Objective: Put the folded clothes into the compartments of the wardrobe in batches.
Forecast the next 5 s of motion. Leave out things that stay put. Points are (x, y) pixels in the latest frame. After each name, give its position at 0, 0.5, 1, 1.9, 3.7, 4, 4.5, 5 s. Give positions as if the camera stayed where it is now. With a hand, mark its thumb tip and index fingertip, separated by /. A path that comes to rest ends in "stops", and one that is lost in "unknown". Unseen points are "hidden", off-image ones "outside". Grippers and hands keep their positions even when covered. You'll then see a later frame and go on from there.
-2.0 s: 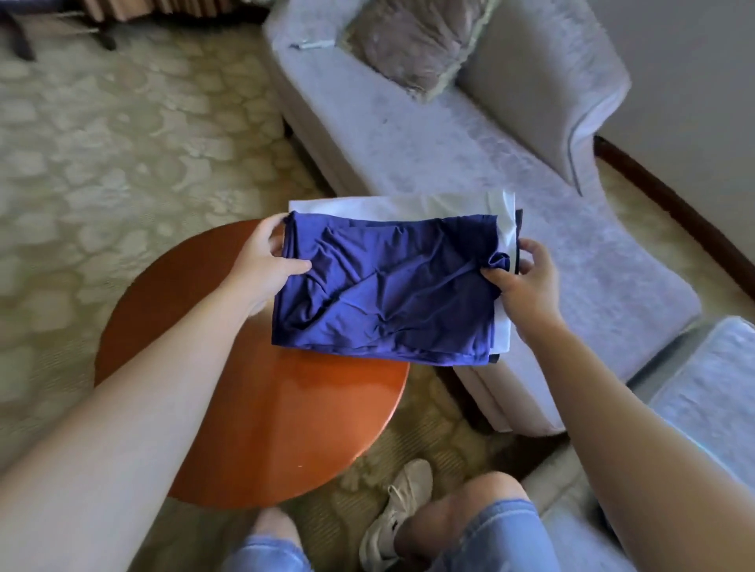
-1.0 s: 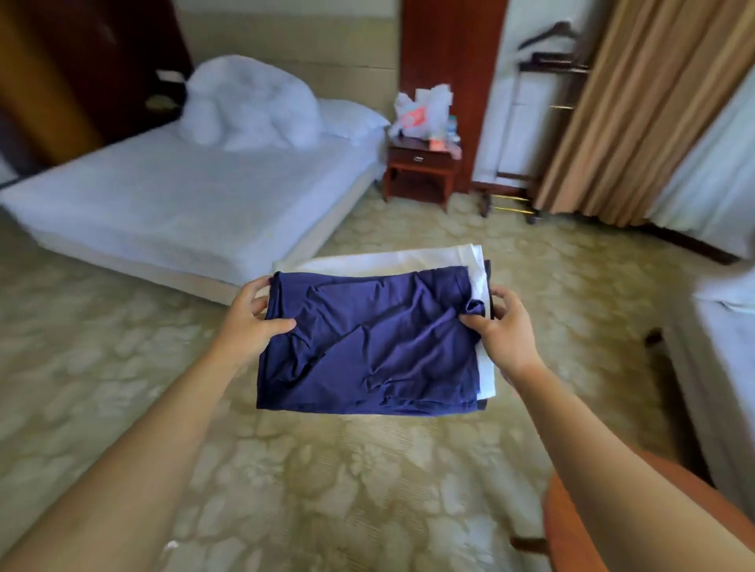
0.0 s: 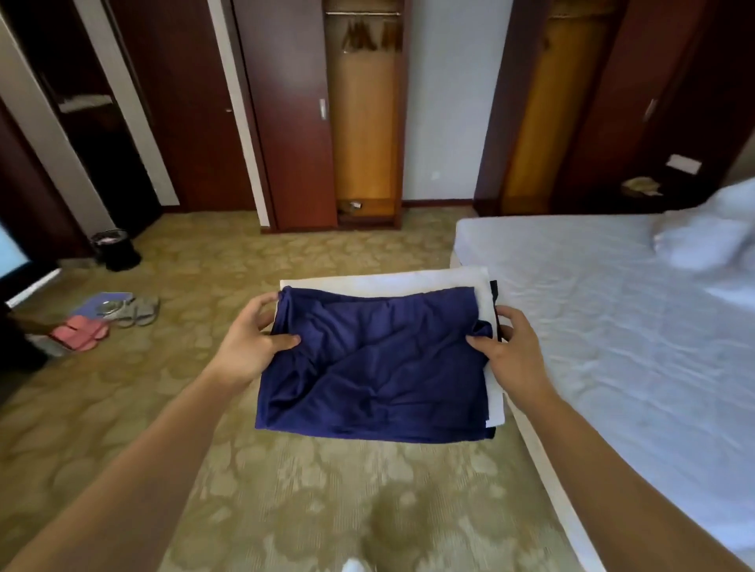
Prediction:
folded clothes stack with navy top: (380, 359) (407, 195) (371, 133) (369, 52) outside outside outside outside
left hand: (299, 338)/(290, 297) (367, 180)/(364, 159) (341, 125)/(337, 107) (348, 43)/(346, 29) outside outside outside outside
right hand: (467, 336)/(483, 308) (455, 181)/(467, 169) (400, 123)/(406, 115) (389, 44)/(394, 36) outside outside outside outside

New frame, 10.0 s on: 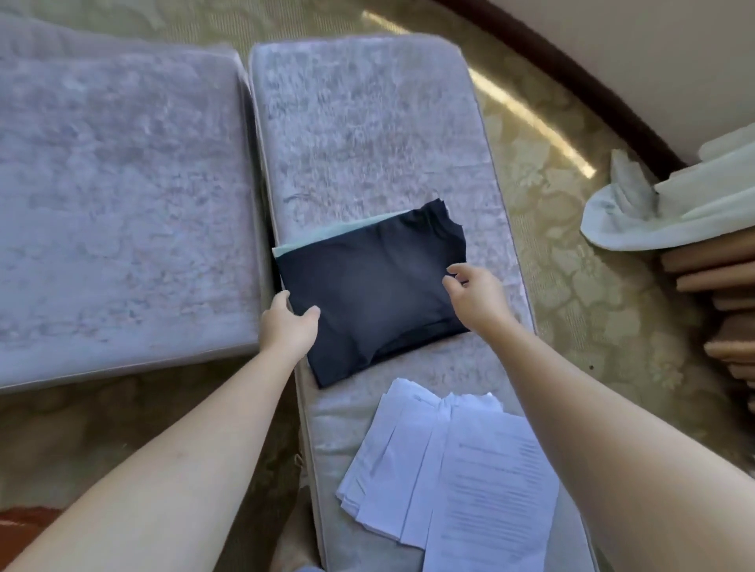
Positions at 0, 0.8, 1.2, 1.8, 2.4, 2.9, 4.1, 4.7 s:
folded black and mint shirts: (375, 289) (379, 290) (378, 291) (371, 296) (371, 296) (373, 294) (377, 312) (378, 309)
left hand: (313, 303)/(286, 288) (310, 301)/(281, 285) (314, 311)/(294, 286) (299, 304)/(288, 280) (299, 306)/(284, 274) (294, 303)/(282, 263) (299, 313)/(289, 293) (298, 309)/(293, 280)
right hand: (447, 276)/(448, 268) (457, 253)/(458, 248) (455, 261)/(459, 254) (452, 277)/(463, 266) (448, 281)/(458, 268) (450, 276)/(459, 260) (455, 302)/(465, 294) (461, 292)/(472, 272)

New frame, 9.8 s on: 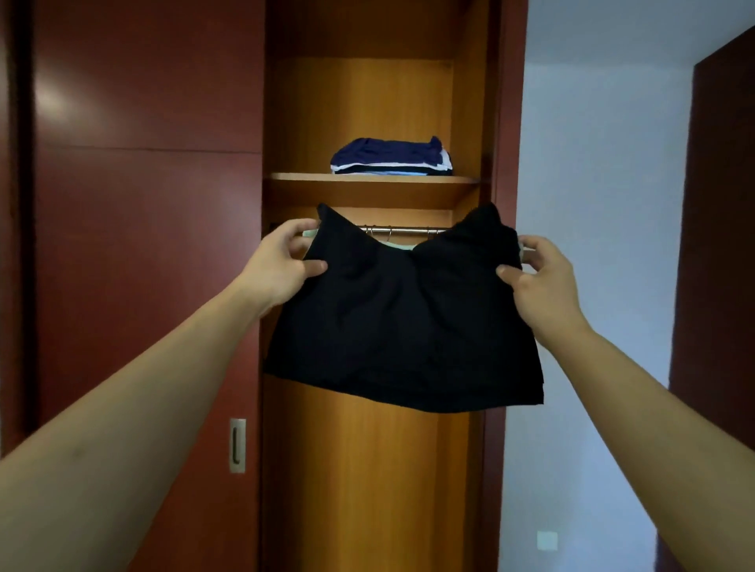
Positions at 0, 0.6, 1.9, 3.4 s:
folded black and mint shirts: (407, 318) (389, 171) (382, 154) (379, 159)
left hand: (324, 265)/(324, 225) (337, 137)/(333, 106) (374, 162)/(366, 132) (368, 160)/(361, 143)
right hand: (499, 262)/(503, 237) (455, 140)/(457, 124) (396, 139)/(404, 129) (389, 155)/(399, 141)

